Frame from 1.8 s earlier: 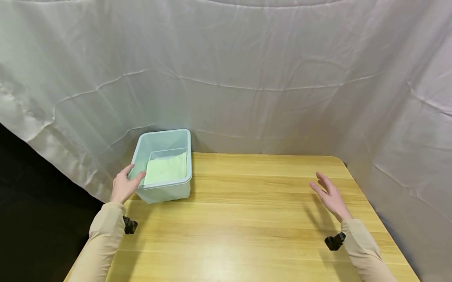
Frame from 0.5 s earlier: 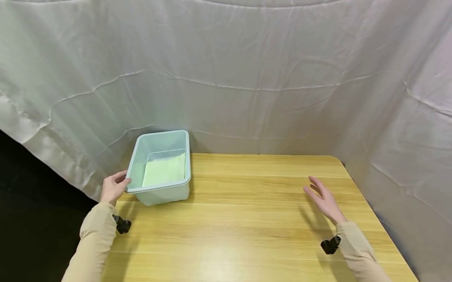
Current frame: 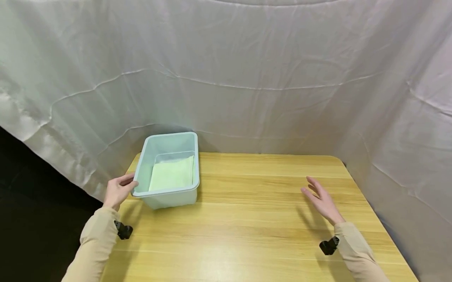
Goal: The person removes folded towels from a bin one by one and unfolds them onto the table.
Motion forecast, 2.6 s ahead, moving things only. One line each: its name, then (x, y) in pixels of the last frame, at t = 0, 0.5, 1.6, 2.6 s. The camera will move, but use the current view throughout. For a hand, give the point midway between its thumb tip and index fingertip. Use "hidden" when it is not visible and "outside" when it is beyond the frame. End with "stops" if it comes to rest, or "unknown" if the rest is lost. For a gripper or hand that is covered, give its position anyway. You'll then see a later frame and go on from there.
light blue plastic bin: (167, 170) (182, 174) (215, 184) (231, 191)
light green towel: (172, 175) (185, 180) (215, 192) (230, 200)
left hand: (139, 178) (153, 182) (184, 193) (200, 201)
right hand: (307, 182) (301, 182) (275, 177) (247, 169)

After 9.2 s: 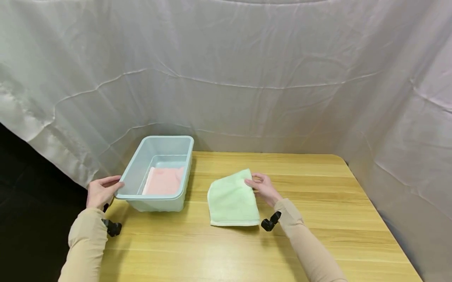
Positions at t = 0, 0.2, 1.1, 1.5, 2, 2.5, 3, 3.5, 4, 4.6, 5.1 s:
light green towel: hidden (237, 202) (244, 204) (242, 200) (240, 193) (237, 190) (240, 192) (239, 198) (239, 201) (239, 198) (239, 198)

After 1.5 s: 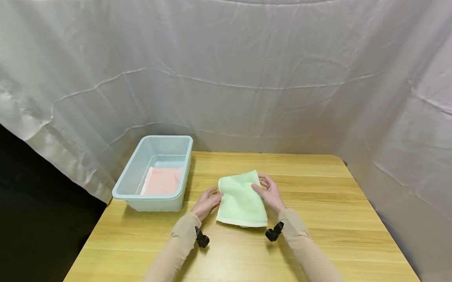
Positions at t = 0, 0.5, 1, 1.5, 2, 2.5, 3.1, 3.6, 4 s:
light green towel: (241, 201) (239, 193) (237, 190) (240, 192) (238, 198) (238, 201) (238, 198) stops
left hand: (221, 191) (226, 186) (227, 183) (221, 182) (221, 185) (219, 185) (217, 189) (212, 189) (210, 190)
right hand: (254, 181) (247, 173) (248, 168) (256, 173) (257, 183) (258, 185) (252, 191) (230, 206) (225, 215)

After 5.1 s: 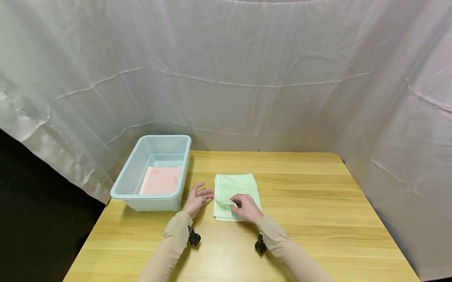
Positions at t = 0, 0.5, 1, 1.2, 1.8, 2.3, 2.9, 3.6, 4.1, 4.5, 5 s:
light green towel: (237, 195) (236, 196) (237, 197) (238, 197) (244, 196) (254, 196) stops
left hand: (207, 191) (208, 190) (209, 188) (211, 187) (218, 187) (218, 188) (218, 188) (223, 191) (222, 187) (225, 190) (222, 188)
right hand: (231, 205) (238, 199) (249, 193) (255, 190) (274, 190) (291, 197) (302, 199) (283, 191) (280, 194) (272, 189) (270, 193)

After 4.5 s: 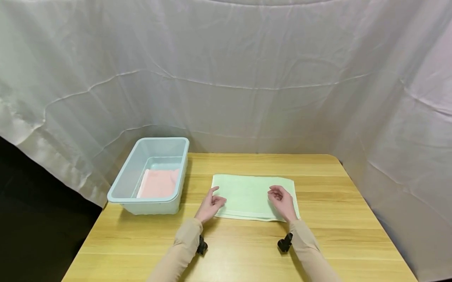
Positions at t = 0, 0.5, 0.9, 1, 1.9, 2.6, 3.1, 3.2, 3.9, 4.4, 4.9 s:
left hand: (223, 193) (220, 190) (220, 188) (221, 189) (222, 190) (220, 186) (220, 179) (219, 178) (215, 187) (213, 192) (211, 192)
right hand: (270, 192) (268, 195) (267, 196) (267, 196) (261, 199) (251, 206) (248, 208) (248, 208) (233, 207) (227, 209) (228, 211)

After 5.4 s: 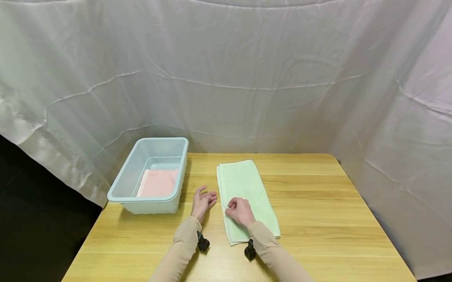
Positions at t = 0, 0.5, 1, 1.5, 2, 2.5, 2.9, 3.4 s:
light green towel: (246, 200) (246, 200) (246, 200) (246, 200) (246, 201) (261, 200) (265, 202) (265, 202)
left hand: (210, 191) (211, 192) (212, 191) (218, 191) (218, 184) stops
right hand: (229, 210) (230, 202) (231, 205) (236, 201) (256, 193) (303, 198) (314, 201) (293, 188)

